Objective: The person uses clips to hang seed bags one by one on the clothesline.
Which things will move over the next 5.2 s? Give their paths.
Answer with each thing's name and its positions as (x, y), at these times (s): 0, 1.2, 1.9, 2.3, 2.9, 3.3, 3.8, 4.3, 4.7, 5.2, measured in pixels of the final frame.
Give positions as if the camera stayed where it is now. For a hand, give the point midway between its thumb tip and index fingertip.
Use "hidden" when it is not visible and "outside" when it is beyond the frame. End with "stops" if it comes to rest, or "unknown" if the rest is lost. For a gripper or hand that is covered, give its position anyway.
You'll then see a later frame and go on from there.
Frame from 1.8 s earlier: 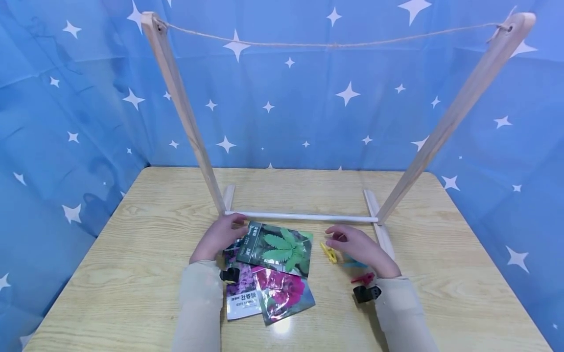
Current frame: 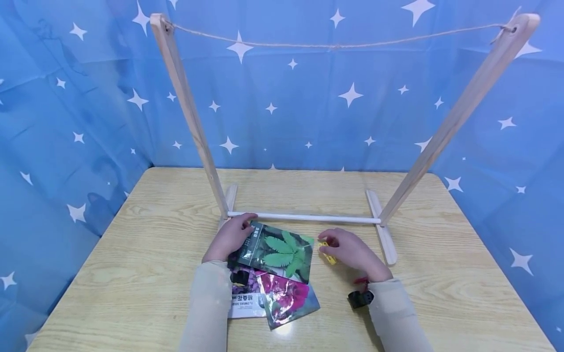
green leaf seed packet: (277, 251) (279, 246) (280, 243) (279, 234) (277, 213) (276, 203) (278, 189) (279, 173) (278, 165) (281, 162)
yellow clothespin: (327, 253) (342, 241) (346, 237) (344, 235) (348, 227) (347, 226) (343, 227) (342, 223) (346, 210) (358, 203)
left hand: (262, 221) (258, 228) (257, 228) (256, 220) (251, 211) (247, 205) (248, 197) (248, 188) (246, 183) (249, 182)
right hand: (327, 244) (345, 234) (349, 226) (350, 226) (352, 223) (353, 222) (352, 223) (354, 220) (360, 207) (373, 204)

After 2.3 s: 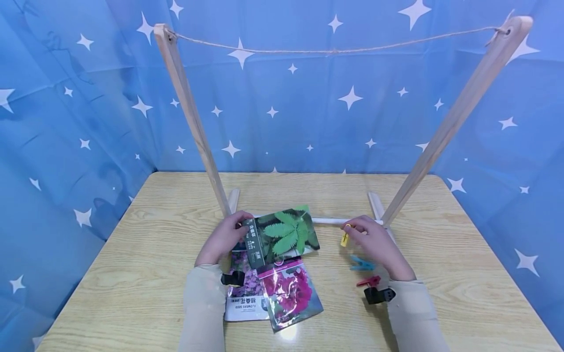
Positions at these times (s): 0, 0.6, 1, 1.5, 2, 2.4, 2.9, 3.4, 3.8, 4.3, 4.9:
green leaf seed packet: (281, 237) (279, 215) (277, 206) (280, 192) (280, 175) (279, 168) (281, 165) (282, 161) (283, 155) (278, 148) (269, 145)
yellow clothespin: (345, 237) (349, 229) (348, 227) (344, 228) (343, 224) (347, 211) (359, 205) (368, 208) (368, 205) (366, 202) (369, 201)
left hand: (258, 223) (253, 214) (249, 208) (250, 200) (249, 190) (248, 186) (250, 184) (254, 182) (252, 177) (245, 173) (238, 171)
right hand: (351, 228) (354, 225) (354, 224) (354, 224) (356, 221) (361, 209) (374, 205) (381, 203) (384, 203) (383, 200) (386, 197)

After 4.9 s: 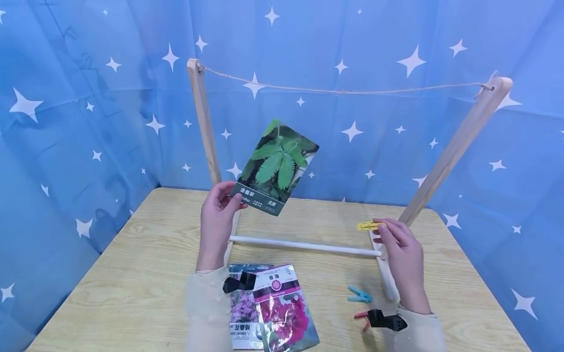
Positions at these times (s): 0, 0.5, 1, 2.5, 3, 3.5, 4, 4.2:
green leaf seed packet: (277, 167) (275, 164) (281, 162) (270, 147) stops
yellow clothespin: (368, 226) (375, 225) (377, 208) (347, 137) (337, 121) (329, 101) (310, 69) (307, 63)
left hand: (245, 189) (243, 188) (249, 186) (243, 178) stops
right hand: (385, 223) (390, 223) (393, 209) (361, 136) (353, 117) (344, 91) (326, 58) (323, 48)

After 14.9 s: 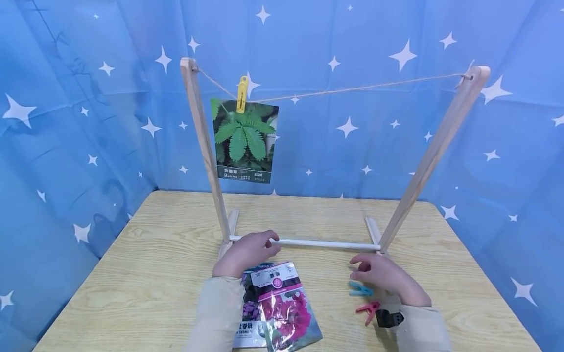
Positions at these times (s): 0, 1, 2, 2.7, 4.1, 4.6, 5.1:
purple flower seed packet: (250, 307) (250, 307) (250, 307) (250, 307) (250, 322) stops
left hand: (287, 245) (282, 262) (289, 275) (288, 277) (289, 267) (292, 260) (290, 262)
right hand: (356, 269) (357, 288) (355, 286) (354, 286) (356, 279) stops

